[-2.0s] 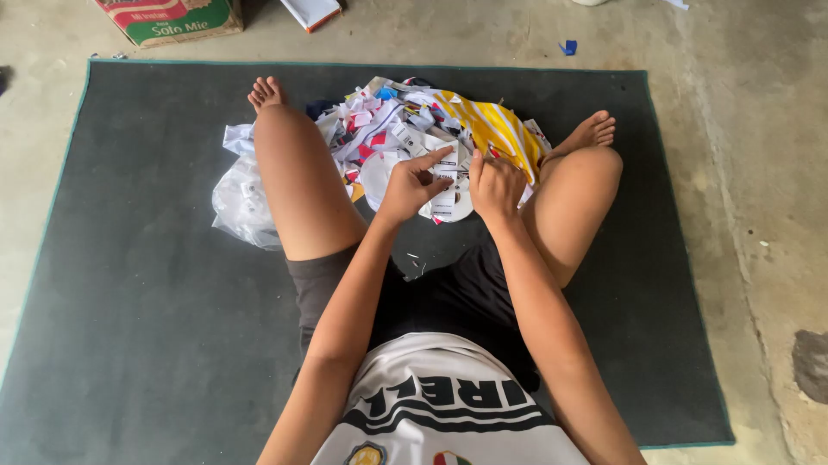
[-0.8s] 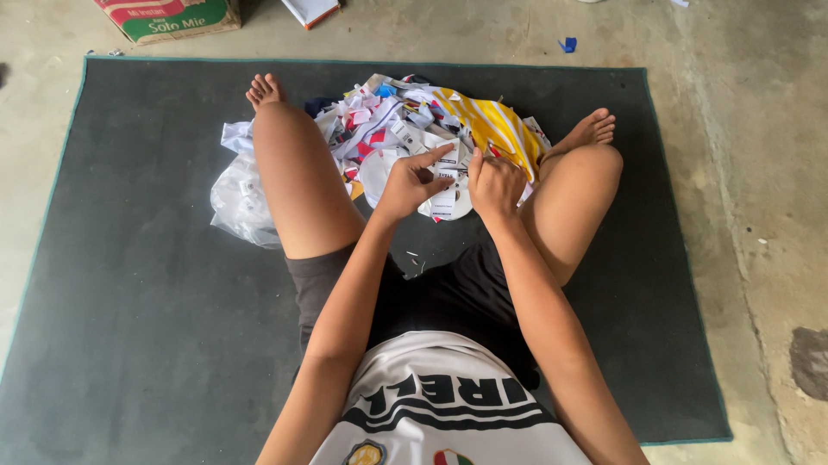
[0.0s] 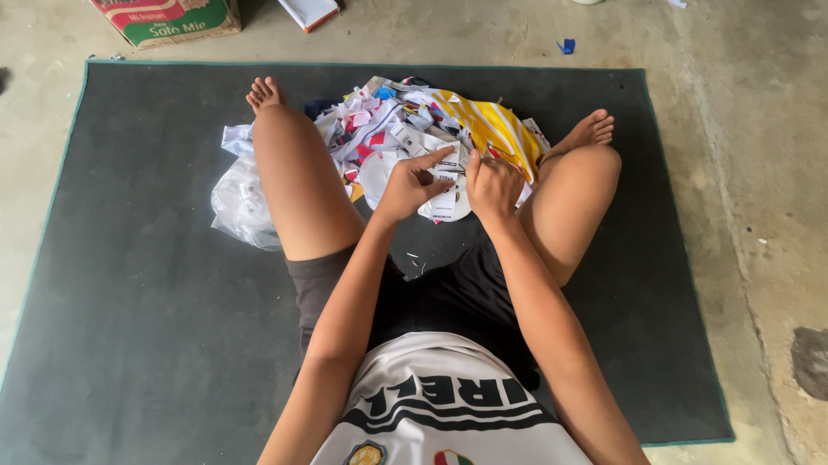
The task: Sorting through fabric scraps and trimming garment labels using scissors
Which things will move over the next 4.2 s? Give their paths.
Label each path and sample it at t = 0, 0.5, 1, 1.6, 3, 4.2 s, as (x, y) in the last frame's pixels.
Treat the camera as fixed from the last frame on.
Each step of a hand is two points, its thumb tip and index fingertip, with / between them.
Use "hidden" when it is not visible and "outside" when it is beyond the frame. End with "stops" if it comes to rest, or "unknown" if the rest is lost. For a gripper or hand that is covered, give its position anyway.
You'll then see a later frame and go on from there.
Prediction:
small thread snips: (477, 163) (474, 165) (491, 165) (500, 153) (501, 151) (468, 198)
white printed garment label strip: (444, 177) (445, 177) (442, 174) (463, 175) (466, 170) (438, 171)
left hand: (449, 185)/(454, 152) (452, 184)/(455, 152) (448, 182)/(448, 143) (432, 185)/(421, 153) (399, 168)/(393, 162) (444, 167)/(439, 133)
right hand: (474, 151)/(479, 177) (473, 152)/(477, 177) (507, 143)/(485, 180) (479, 157)/(486, 165) (482, 157)/(491, 165) (449, 202)/(463, 208)

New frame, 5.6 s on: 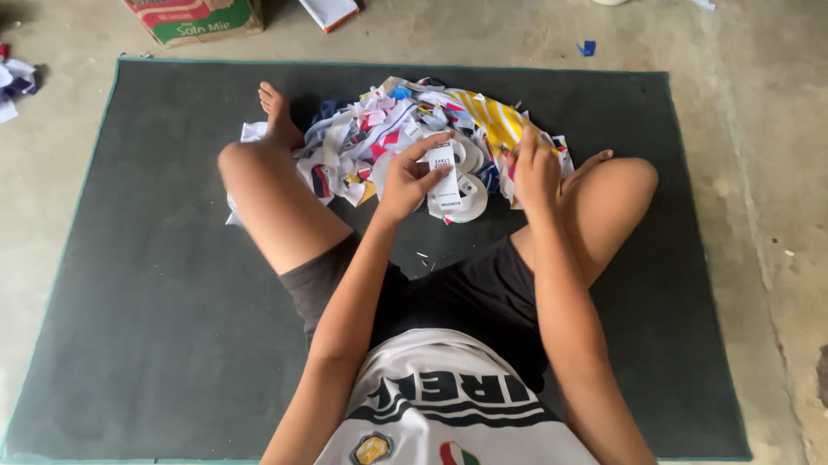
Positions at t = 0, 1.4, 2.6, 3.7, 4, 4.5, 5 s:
small thread snips: (510, 155) (492, 172) stops
white printed garment label strip: (444, 174) (460, 193) stops
left hand: (450, 167)/(448, 133) (468, 192)/(471, 159) stops
right hand: (527, 129)/(511, 164) (504, 154)/(499, 177) stops

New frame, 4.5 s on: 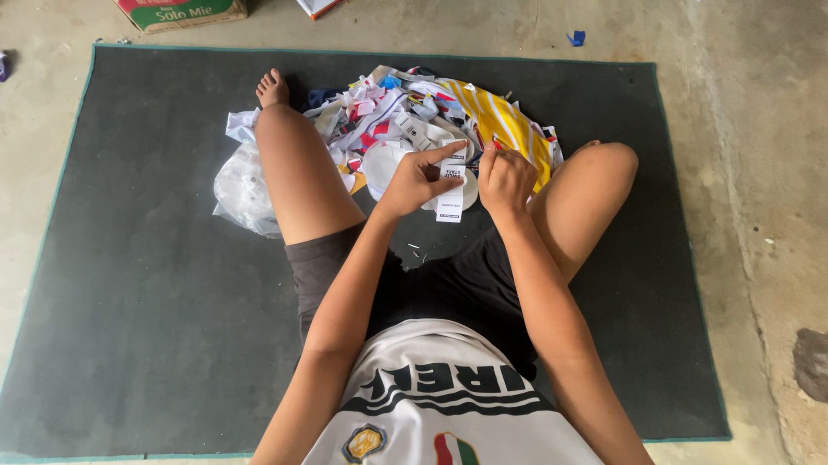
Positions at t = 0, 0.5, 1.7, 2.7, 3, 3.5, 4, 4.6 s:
small thread snips: (479, 163) (479, 163) (476, 164) (496, 152) (489, 143) (518, 132) (518, 136) (513, 137)
white printed garment label strip: (450, 183) (451, 183) (453, 185) (448, 178) (454, 180) (462, 153) stops
left hand: (460, 182)/(465, 144) (459, 182)/(465, 143) (462, 184)/(467, 145) (456, 178)/(458, 134) (462, 186)/(465, 142) (414, 168)/(402, 142) (397, 161)/(396, 156) (395, 148)/(389, 142)
right hand: (491, 142)/(489, 167) (492, 142)/(488, 165) (487, 144)/(486, 168) (511, 125)/(476, 154) (468, 151)/(468, 155) (487, 138)/(492, 145) stops

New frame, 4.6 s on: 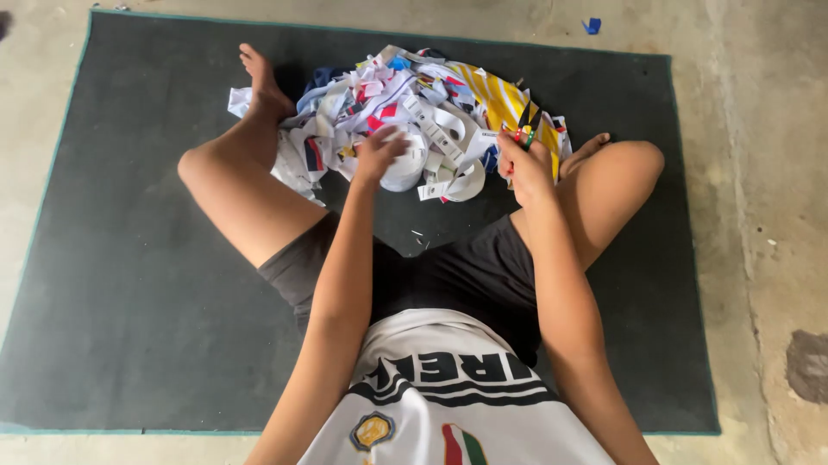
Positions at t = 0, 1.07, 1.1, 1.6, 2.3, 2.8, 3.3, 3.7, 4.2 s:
small thread snips: (527, 128) (502, 136) (503, 139) (510, 142) (505, 141) (497, 137) (492, 130) (495, 141) (487, 144)
white printed garment label strip: (477, 146) (463, 133) (463, 133) (469, 140) (454, 149) (449, 154) (443, 131) (458, 152) (459, 151)
left hand: (404, 134)/(397, 127) (465, 132)/(468, 110) (463, 129)/(465, 106) (464, 148)/(469, 111) (459, 143)/(459, 104) (449, 139)/(453, 126) (443, 136)/(440, 104) (455, 151)/(457, 112) (461, 149)/(466, 122)
right hand: (497, 132)/(499, 136) (477, 145)/(480, 147) (478, 145)/(480, 147) (493, 147)/(497, 162) (525, 126)/(501, 162) (517, 114)/(503, 153) (502, 104)/(491, 141) (513, 119)/(503, 150) (506, 122)/(494, 148)

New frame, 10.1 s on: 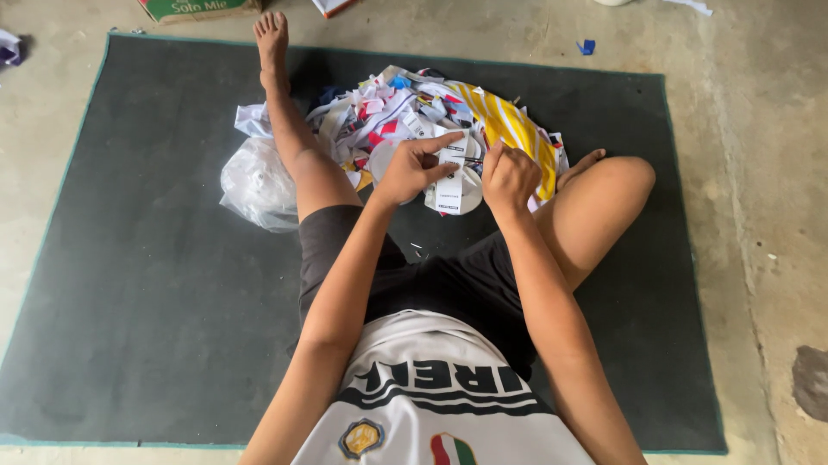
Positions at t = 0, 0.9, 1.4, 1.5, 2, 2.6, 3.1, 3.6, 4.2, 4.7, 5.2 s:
left hand: (453, 169)/(459, 136) (455, 169)/(463, 137) (456, 170)/(465, 137) (458, 170)/(466, 138) (459, 169)/(467, 136) (460, 170)/(468, 138) (461, 171)/(468, 139) (462, 173)/(470, 141) (459, 169)/(468, 135) (466, 174)/(475, 140) (464, 177)/(473, 146)

